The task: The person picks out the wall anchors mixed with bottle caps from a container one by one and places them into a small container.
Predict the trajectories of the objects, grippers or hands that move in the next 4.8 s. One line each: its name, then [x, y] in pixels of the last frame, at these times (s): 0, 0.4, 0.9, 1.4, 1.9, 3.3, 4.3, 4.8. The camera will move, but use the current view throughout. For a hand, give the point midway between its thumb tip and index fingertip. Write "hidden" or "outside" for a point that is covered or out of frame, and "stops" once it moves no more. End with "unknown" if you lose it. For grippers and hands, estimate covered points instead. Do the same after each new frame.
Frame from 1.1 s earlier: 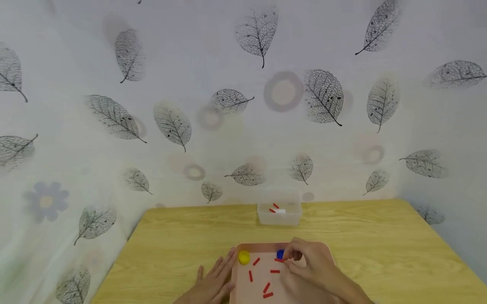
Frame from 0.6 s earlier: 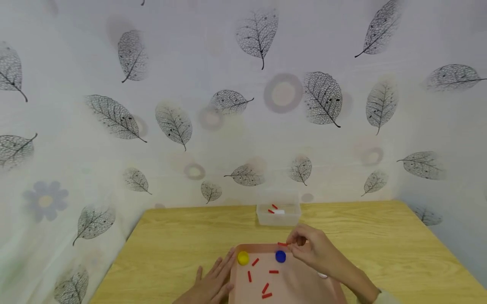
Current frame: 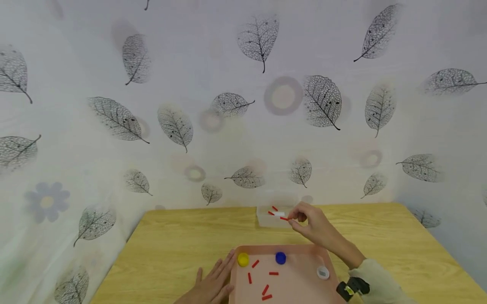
red wall anchor: [285, 219] [283, 207] [278, 202] [275, 203] [275, 205] hidden [271, 225] [271, 225]
right hand: [290, 221] [288, 210] [282, 204] [278, 205] [278, 207] [278, 205] [284, 221] [288, 241]

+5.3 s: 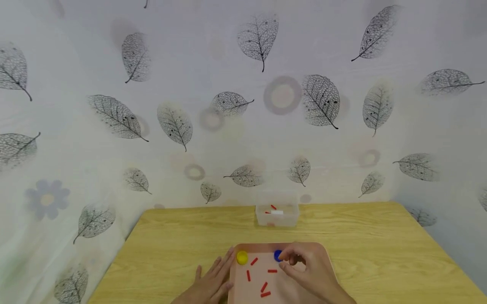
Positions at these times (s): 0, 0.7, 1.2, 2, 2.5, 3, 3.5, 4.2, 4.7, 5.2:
red wall anchor: [266, 294] [266, 294] [266, 294] [265, 294] [268, 287] [270, 273] [274, 251] [275, 222] [277, 209] [277, 202]
right hand: [280, 262] [271, 288] [269, 293] [268, 296] [270, 290] [275, 275] [280, 255] [281, 226] [283, 212] [281, 204]

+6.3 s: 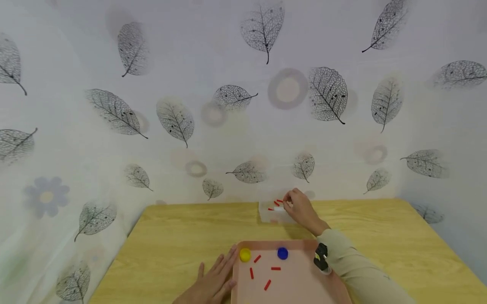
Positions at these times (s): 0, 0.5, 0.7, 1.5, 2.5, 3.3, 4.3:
right hand: [284, 203] [284, 203] [284, 202] [293, 212] [282, 244] [279, 262] [282, 273]

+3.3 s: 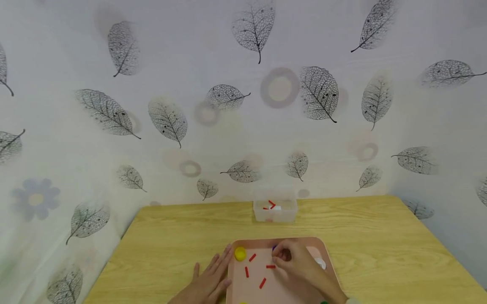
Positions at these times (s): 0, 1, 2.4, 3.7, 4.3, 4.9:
red wall anchor: [271, 267] [270, 268] [270, 253] [287, 214] [281, 202] [277, 203]
right hand: [273, 260] [276, 270] [277, 258] [291, 217] [285, 205] [281, 205]

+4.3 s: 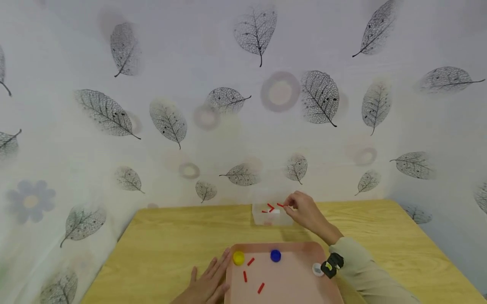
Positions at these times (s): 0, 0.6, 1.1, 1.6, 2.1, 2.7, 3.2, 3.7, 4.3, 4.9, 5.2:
red wall anchor: [281, 205] [276, 206] [275, 205] [272, 211] stops
right hand: [285, 208] [280, 208] [279, 208] [277, 207] [278, 205] [281, 210] [281, 220] [277, 236] [267, 262] [265, 274] [264, 281]

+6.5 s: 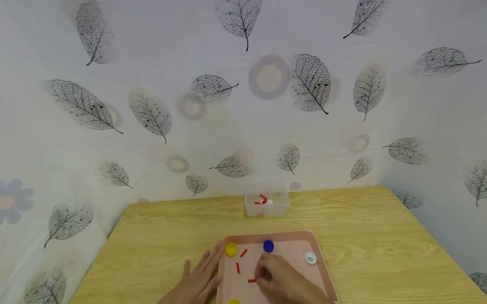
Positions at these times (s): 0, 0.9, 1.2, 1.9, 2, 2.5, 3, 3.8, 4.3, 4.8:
red wall anchor: [253, 280] [256, 269] [260, 259] [266, 226] [267, 223] [270, 205] [268, 198] [265, 200] hidden hidden
right hand: [256, 281] [261, 272] [265, 262] [271, 231] [271, 227] [274, 208] [271, 200] [268, 198] [267, 202] [264, 217]

